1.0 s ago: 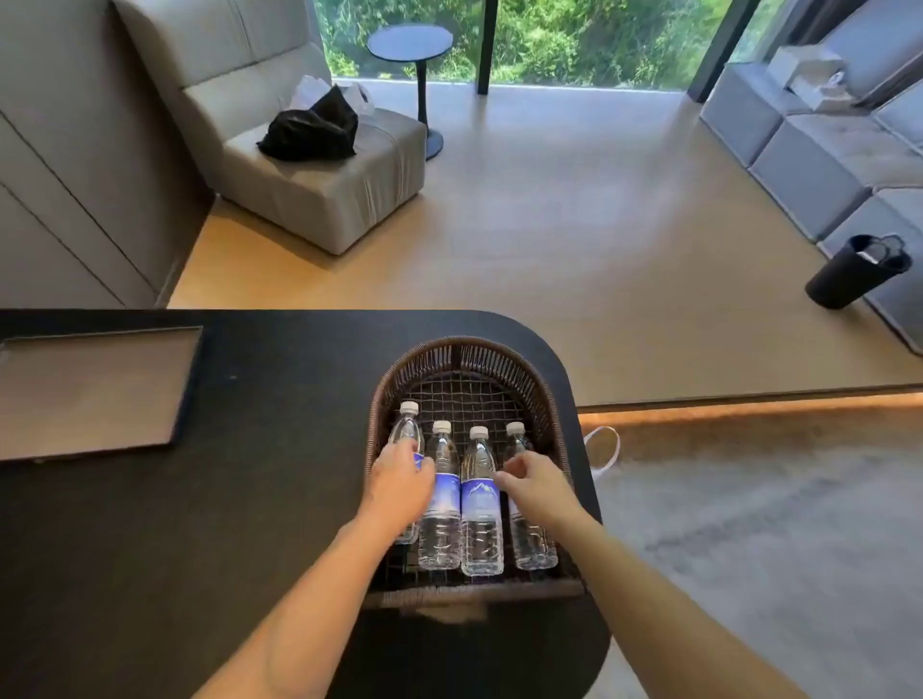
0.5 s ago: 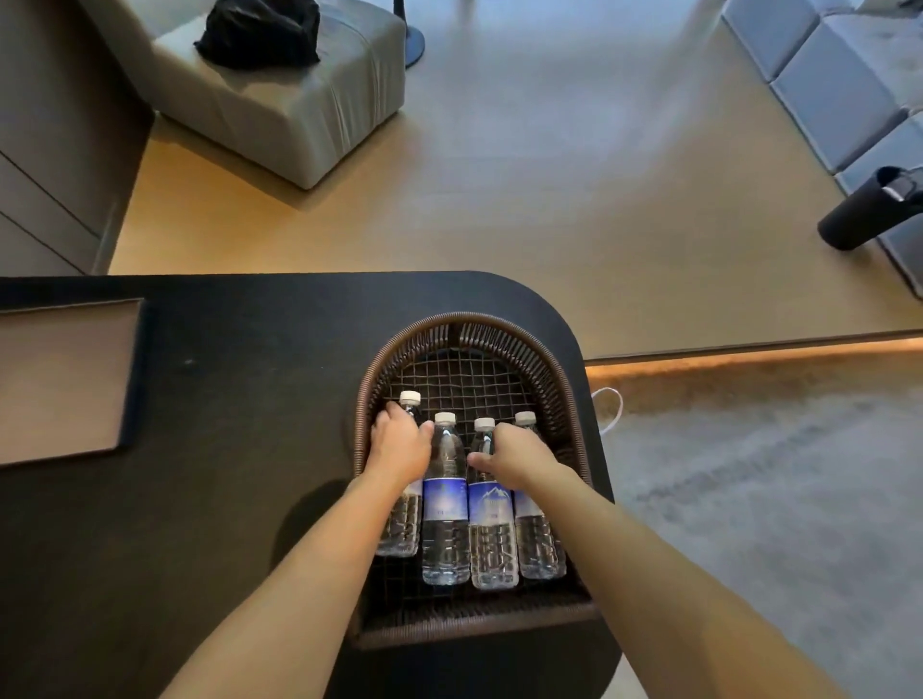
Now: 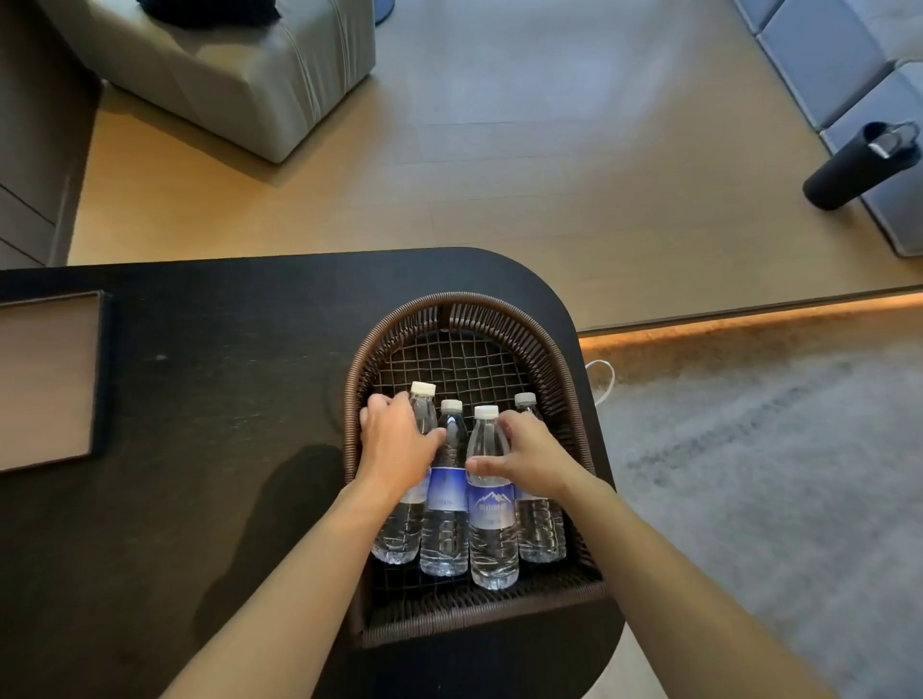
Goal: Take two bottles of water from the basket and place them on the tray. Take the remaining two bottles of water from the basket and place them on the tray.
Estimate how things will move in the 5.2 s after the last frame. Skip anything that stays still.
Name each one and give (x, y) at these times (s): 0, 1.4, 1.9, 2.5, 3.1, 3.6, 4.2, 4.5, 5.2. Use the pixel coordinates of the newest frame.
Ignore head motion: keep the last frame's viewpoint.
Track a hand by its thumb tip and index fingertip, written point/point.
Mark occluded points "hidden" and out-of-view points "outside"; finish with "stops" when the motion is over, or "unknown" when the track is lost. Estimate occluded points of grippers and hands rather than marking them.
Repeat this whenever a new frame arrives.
clear water bottle with blue label: (410, 476) outside outside outside outside outside outside stops
clear water bottle with blue label: (490, 500) outside outside outside outside stops
left hand: (441, 430)/(416, 409) outside outside outside outside outside outside outside/(3, 630) (429, 527)/(414, 503)
right hand: (465, 463)/(494, 446) outside outside outside outside outside outside (138, 642)/(186, 588) (500, 537)/(525, 527)

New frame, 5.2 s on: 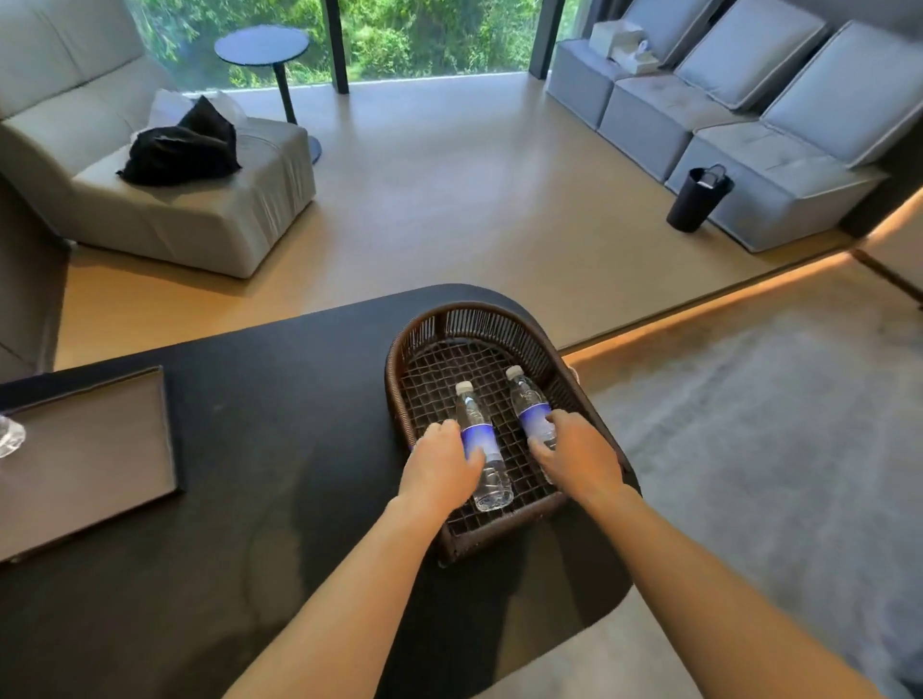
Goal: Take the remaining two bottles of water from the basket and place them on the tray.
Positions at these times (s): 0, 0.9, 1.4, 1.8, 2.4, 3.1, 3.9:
clear water bottle with blue label: (480, 445) (476, 445) (475, 443) (450, 460) outside outside outside
clear water bottle with blue label: (535, 421) (518, 426) (533, 424) (564, 454) outside outside outside
left hand: (478, 445)/(461, 438) (490, 415)/(466, 413) (491, 429)/(472, 397) (472, 448)/(429, 400) outside outside outside
right hand: (530, 438)/(545, 432) (495, 415)/(511, 399) (519, 429)/(529, 392) (546, 473)/(582, 410) outside/(380, 670) outside outside

